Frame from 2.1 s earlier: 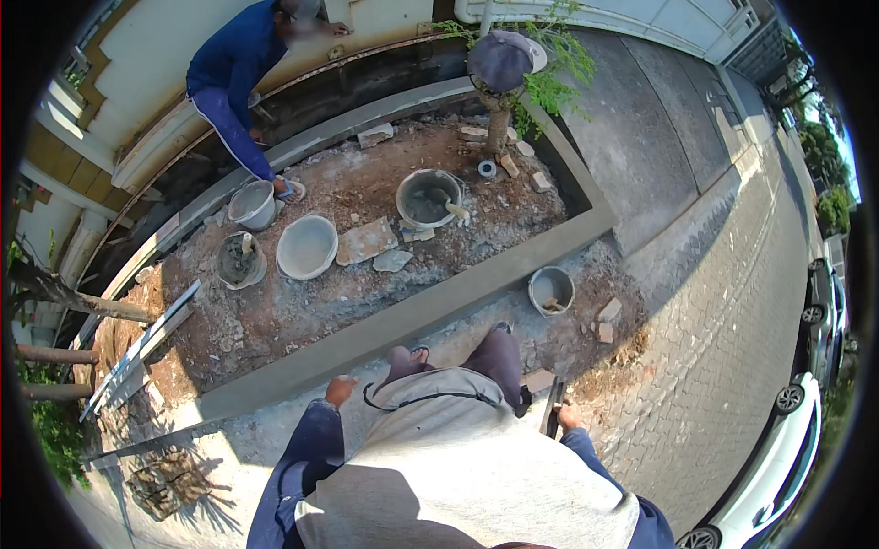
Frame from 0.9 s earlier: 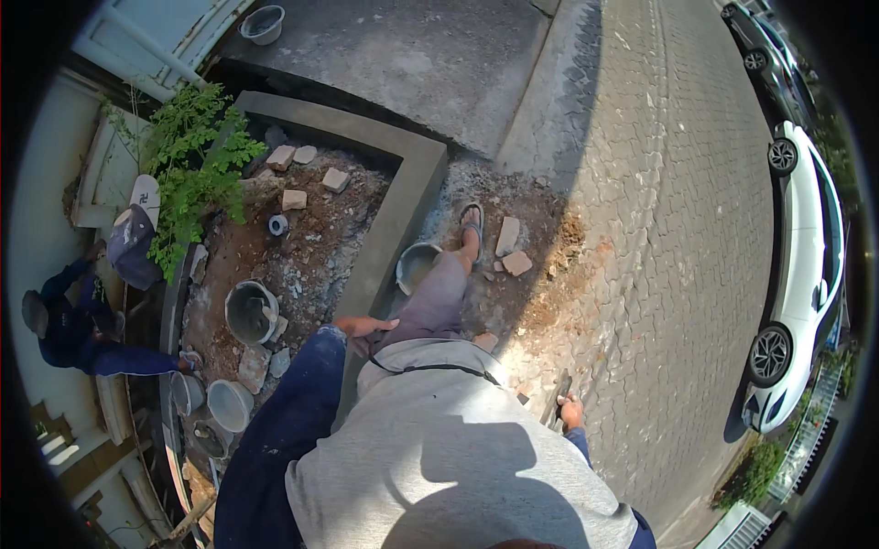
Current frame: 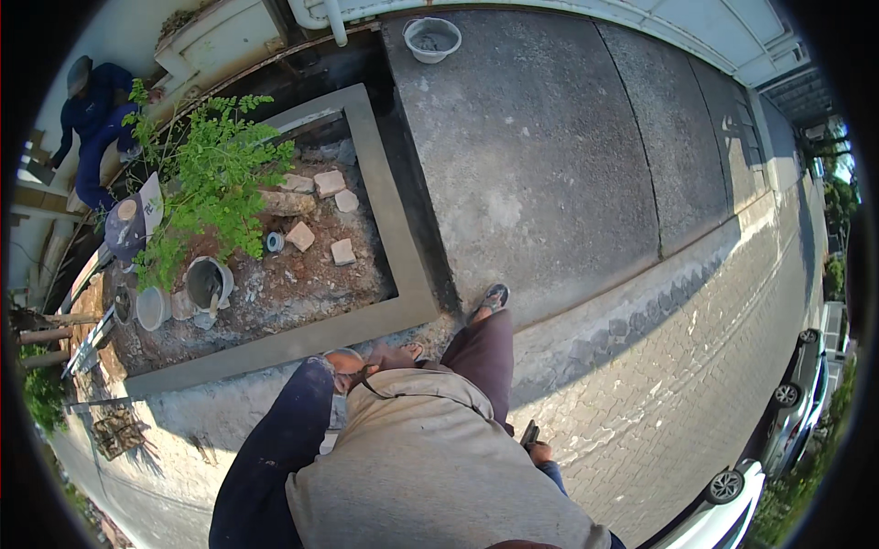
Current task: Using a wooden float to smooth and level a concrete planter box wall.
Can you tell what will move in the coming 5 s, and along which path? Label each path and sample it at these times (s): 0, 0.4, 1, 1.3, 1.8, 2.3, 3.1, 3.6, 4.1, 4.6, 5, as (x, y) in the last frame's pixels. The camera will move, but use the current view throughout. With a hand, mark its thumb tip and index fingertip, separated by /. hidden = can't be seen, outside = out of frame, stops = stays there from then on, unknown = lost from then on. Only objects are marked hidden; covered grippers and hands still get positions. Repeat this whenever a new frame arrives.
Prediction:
dark wooden plastering float: (529, 438) (617, 303) (584, 116) (559, 40) outside outside outside outside outside (391, 24) (363, 65)
left hand: (376, 372)/(365, 379) (473, 290)/(463, 312) (490, 133)/(490, 167) (467, 55)/(441, 89) (484, 11)/(481, 42) outside/(524, 15) (534, 15)/(543, 30) (589, 54)/(586, 62) (588, 58)/(585, 66) (560, 93)/(555, 104) (558, 96)/(556, 105)
right hand: (527, 444)/(529, 441) (620, 298)/(622, 293) (583, 109)/(581, 104) (559, 35)/(556, 33) outside outside outside outside outside (388, 21)/(375, 27) (359, 67)/(342, 77)

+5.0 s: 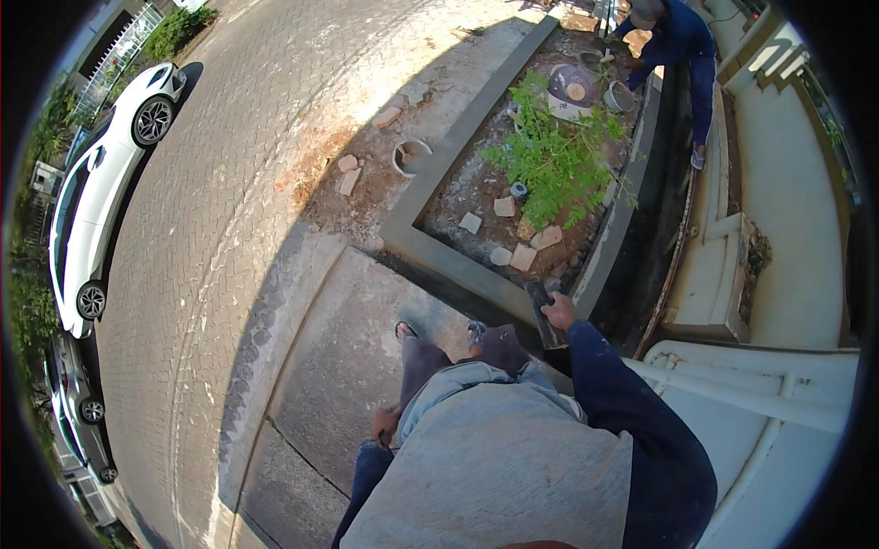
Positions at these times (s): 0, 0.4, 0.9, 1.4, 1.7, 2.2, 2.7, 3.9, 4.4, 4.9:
dark wooden plastering float: (545, 316) (503, 296) (424, 259) (402, 215) (395, 221) (388, 235) (428, 141) (471, 69) (453, 119) (524, 50)
left hand: (400, 406)/(400, 404) (366, 400)/(364, 394) (311, 343)/(316, 350) (283, 286)/(290, 296) (273, 254)/(277, 263) (264, 213)/(267, 226) (316, 153)/(320, 161) (411, 39)/(410, 47) (424, 29)/(417, 32) (481, 17)/(478, 19)
right hand: (543, 309)/(552, 296) (496, 293)/(504, 287) (421, 253)/(431, 250) (403, 209)/(412, 207) (394, 215)/(405, 213) (389, 228)/(399, 231) (430, 137)/(441, 138) (475, 64)/(485, 72) (460, 116)/(459, 120) (531, 46)/(532, 55)

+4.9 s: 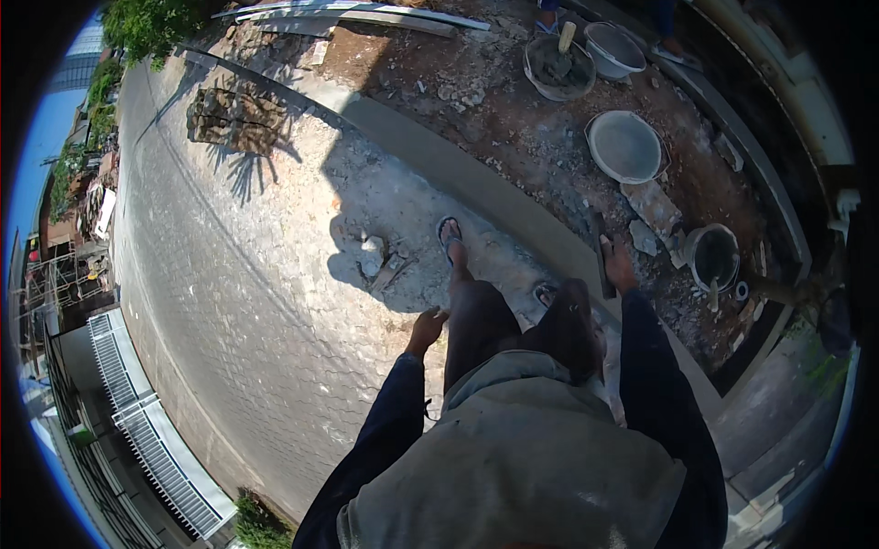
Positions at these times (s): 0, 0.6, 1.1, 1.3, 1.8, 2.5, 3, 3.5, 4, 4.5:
dark wooden plastering float: (602, 255) (490, 240) (395, 132) (380, 123) (387, 129) (368, 113) (380, 121) (392, 132) (402, 135) (401, 135)
left hand: (439, 311)/(428, 307) (386, 160)/(378, 158) (408, 256)/(398, 252) (382, 193)/(371, 186) (367, 138)/(345, 120) unknown
right hand: (595, 237)/(602, 234) (490, 242)/(500, 233) (394, 137)/(395, 126) (379, 126)/(377, 115) (387, 135)/(383, 117) (371, 118)/(367, 104) (381, 128)/(377, 114) (397, 138)/(392, 123) (406, 141)/(403, 126) (401, 143)/(400, 128)

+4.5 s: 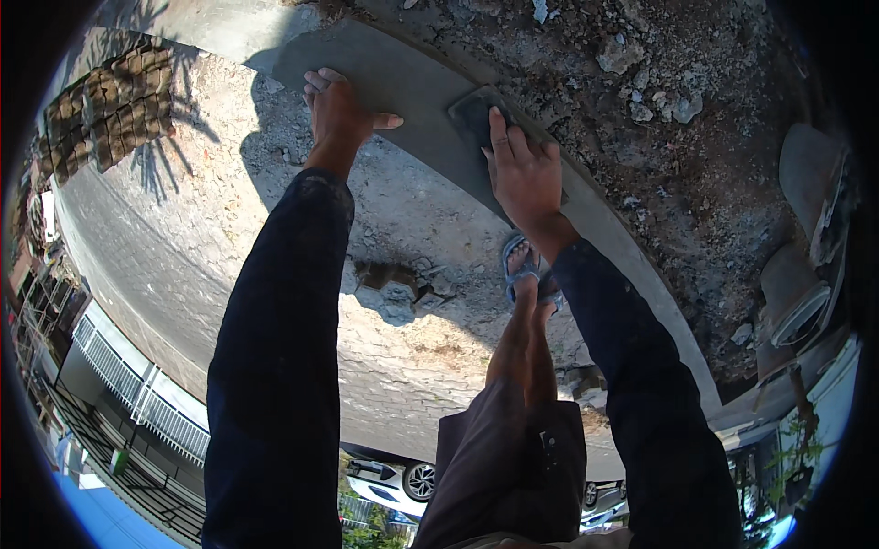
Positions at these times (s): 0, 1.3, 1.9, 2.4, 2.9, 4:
dark wooden plastering float: (500, 140) (491, 173) (587, 161) (571, 155) (618, 216) (622, 237)
right hand: (500, 159)/(502, 120) (499, 161)/(499, 117) (567, 135)/(561, 115) (564, 140)/(560, 118) (623, 211)/(618, 190) (611, 243)/(628, 216)

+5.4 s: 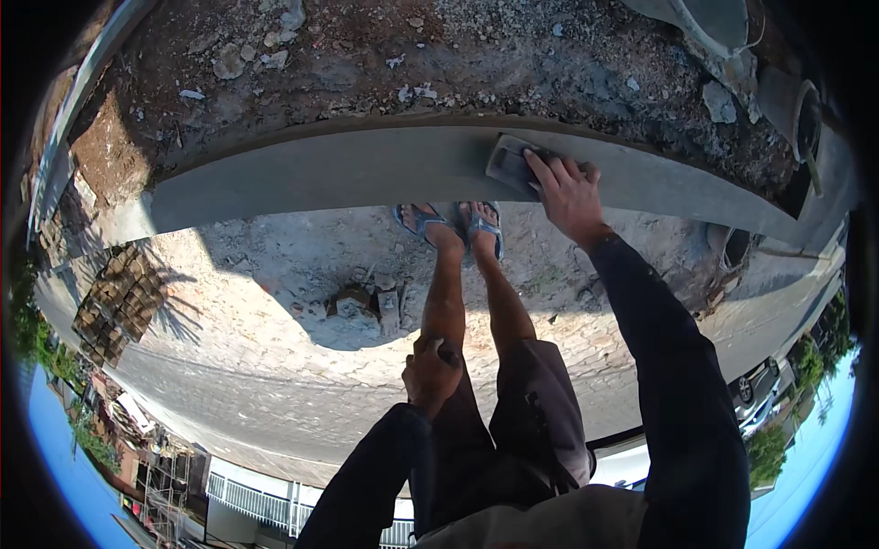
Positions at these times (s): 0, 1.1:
dark wooden plastering float: (536, 170) (645, 165)
right hand: (542, 182)/(531, 151) (651, 171)/(647, 142)

